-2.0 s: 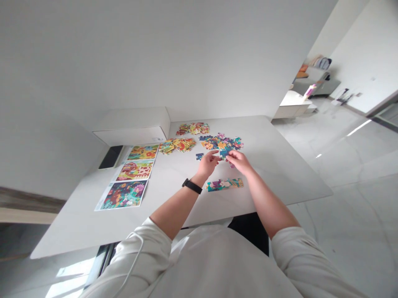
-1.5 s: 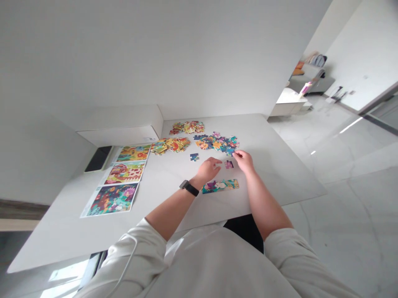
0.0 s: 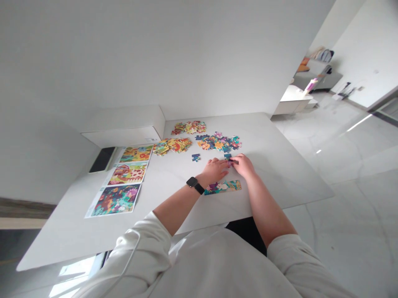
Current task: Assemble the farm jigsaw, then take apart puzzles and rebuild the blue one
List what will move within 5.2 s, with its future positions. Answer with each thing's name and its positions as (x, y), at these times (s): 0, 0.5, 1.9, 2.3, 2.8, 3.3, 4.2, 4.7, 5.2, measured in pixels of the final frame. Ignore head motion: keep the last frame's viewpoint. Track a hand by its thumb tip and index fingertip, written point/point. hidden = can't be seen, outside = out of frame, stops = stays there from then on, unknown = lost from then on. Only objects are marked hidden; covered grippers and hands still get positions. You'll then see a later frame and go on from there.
red-brown puzzle piece: hidden hidden hidden hidden (202, 141) (210, 148) (213, 153) stops
turquoise puzzle piece: hidden hidden hidden hidden (221, 142) (226, 140) (236, 139) stops
left hand: (227, 172)/(230, 167) (206, 154)/(208, 149) (209, 148)/(208, 148) (206, 142)/(207, 145) (199, 142)/(198, 143) (206, 149)/(207, 149) (205, 152)/(209, 149) (206, 147)/(208, 147) (206, 150)/(212, 145)
right hand: (232, 162)/(228, 159) (233, 160)/(230, 156) (232, 160)/(230, 156) (227, 149)/(224, 146) (220, 143)/(217, 143) (228, 136)/(227, 139) (220, 145)/(218, 144) (210, 147)/(209, 139) (222, 142)/(217, 133)

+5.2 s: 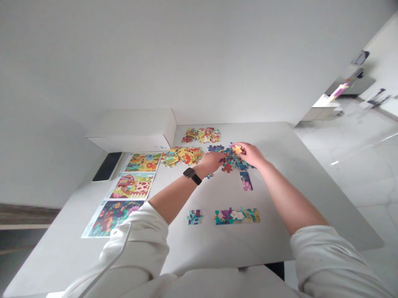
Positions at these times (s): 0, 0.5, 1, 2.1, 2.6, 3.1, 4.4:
pink and turquoise puzzle piece: hidden hidden hidden hidden hidden (219, 157) (198, 177)
orange puzzle piece: (238, 150) (214, 156) (213, 154) hidden hidden hidden hidden
left hand: (220, 163)/(227, 158) (210, 163)/(215, 153) (212, 157)/(212, 151) (214, 162)/(219, 159) (222, 166)/(218, 161) (220, 159)/(219, 159) (197, 181)/(196, 181)
right hand: (238, 155)/(234, 145) (249, 161)/(239, 159) (255, 163)/(248, 161) (255, 163)/(248, 163) (255, 162)/(248, 162) (256, 162)/(249, 162) (260, 171)/(257, 170)

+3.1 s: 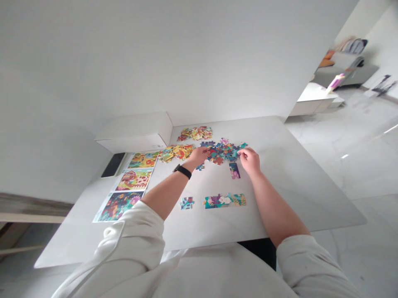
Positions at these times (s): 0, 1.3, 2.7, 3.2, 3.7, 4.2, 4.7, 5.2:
pink and turquoise puzzle piece: (210, 151) (189, 168) (219, 148) hidden hidden hidden hidden hidden
purple and pink puzzle piece: hidden hidden hidden (226, 140) (229, 141) (227, 139) (210, 146) (211, 144)
left hand: (210, 153)/(210, 153) (187, 171)/(188, 173) (185, 168)/(187, 168) (184, 166)/(186, 167) (185, 166)/(187, 168) stops
right hand: (243, 153)/(237, 154) (249, 161)/(246, 161) (219, 150)/(219, 146) (227, 143)/(226, 138) (231, 139)/(231, 137) (225, 143)/(224, 141) (208, 151)/(207, 149) (217, 148)/(213, 143)

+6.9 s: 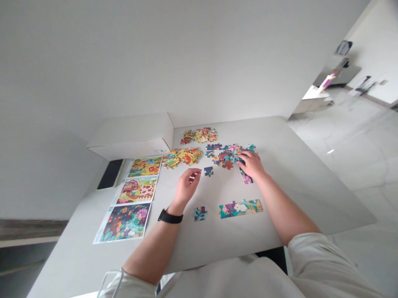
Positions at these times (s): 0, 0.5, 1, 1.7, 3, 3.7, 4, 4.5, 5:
blue and teal edge puzzle piece: hidden hidden hidden (228, 143) (218, 172) (222, 172) (225, 179) (227, 173) (234, 169)
left hand: (200, 174)/(202, 172) (215, 165)/(217, 162) (227, 161)/(230, 158) (227, 150)/(229, 142) (220, 173)/(217, 172) (222, 175)/(218, 171) (224, 176)/(219, 169) (226, 179)/(225, 174) (230, 175)/(235, 170)
right hand: (238, 162)/(236, 156) (237, 160)/(235, 157) (234, 162)/(233, 158) (241, 154)/(239, 153) (232, 169)/(233, 169) (228, 177)/(226, 175) (227, 178)/(228, 176) (230, 176)/(228, 171) (248, 168)/(244, 165)

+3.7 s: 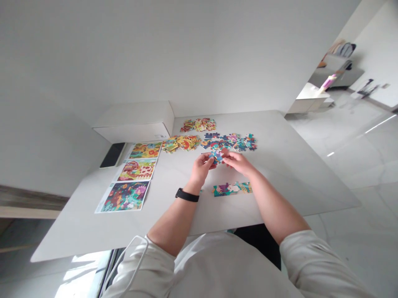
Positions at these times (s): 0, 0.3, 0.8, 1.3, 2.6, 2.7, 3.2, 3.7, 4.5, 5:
blue and teal edge puzzle piece: (216, 155) (219, 162) (221, 156) (228, 153) (231, 158) stops
left hand: (216, 157)/(213, 155) (218, 160)/(214, 154) (220, 162)/(219, 157) (225, 159)/(229, 155) (226, 164)/(231, 159) (225, 163)/(229, 158) (219, 161)/(221, 155) (204, 159)/(205, 155) (187, 159)/(187, 154) (200, 141)/(200, 136)
right hand: (222, 160)/(221, 160) (221, 160)/(223, 160) (224, 159)/(223, 156) (243, 156)/(239, 153) (236, 161)/(232, 159) (236, 161)/(232, 159) (236, 160)/(232, 158) (237, 160)/(233, 158) (242, 151)/(246, 158) (242, 149)/(243, 155)

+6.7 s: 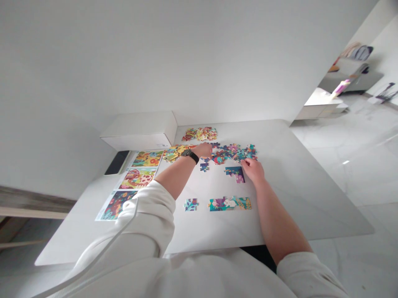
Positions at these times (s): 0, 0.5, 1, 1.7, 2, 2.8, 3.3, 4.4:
dark teal patterned edge puzzle piece: hidden (206, 140) (213, 163) (218, 168) (219, 168) (217, 166) (222, 169) (221, 170)
left hand: (209, 158)/(211, 155) (207, 144)/(208, 141) (211, 163)/(207, 160) (213, 168)/(209, 168) (214, 169)/(210, 168) (216, 172)/(217, 168) (220, 174)/(224, 172) (205, 172)/(207, 168)
right hand: (242, 160)/(242, 167) (242, 160)/(243, 167) (227, 167)/(225, 165) (220, 170)/(224, 172) (220, 170)/(224, 172) (237, 168)/(234, 166) (235, 171)/(232, 170) (236, 171)/(232, 170)

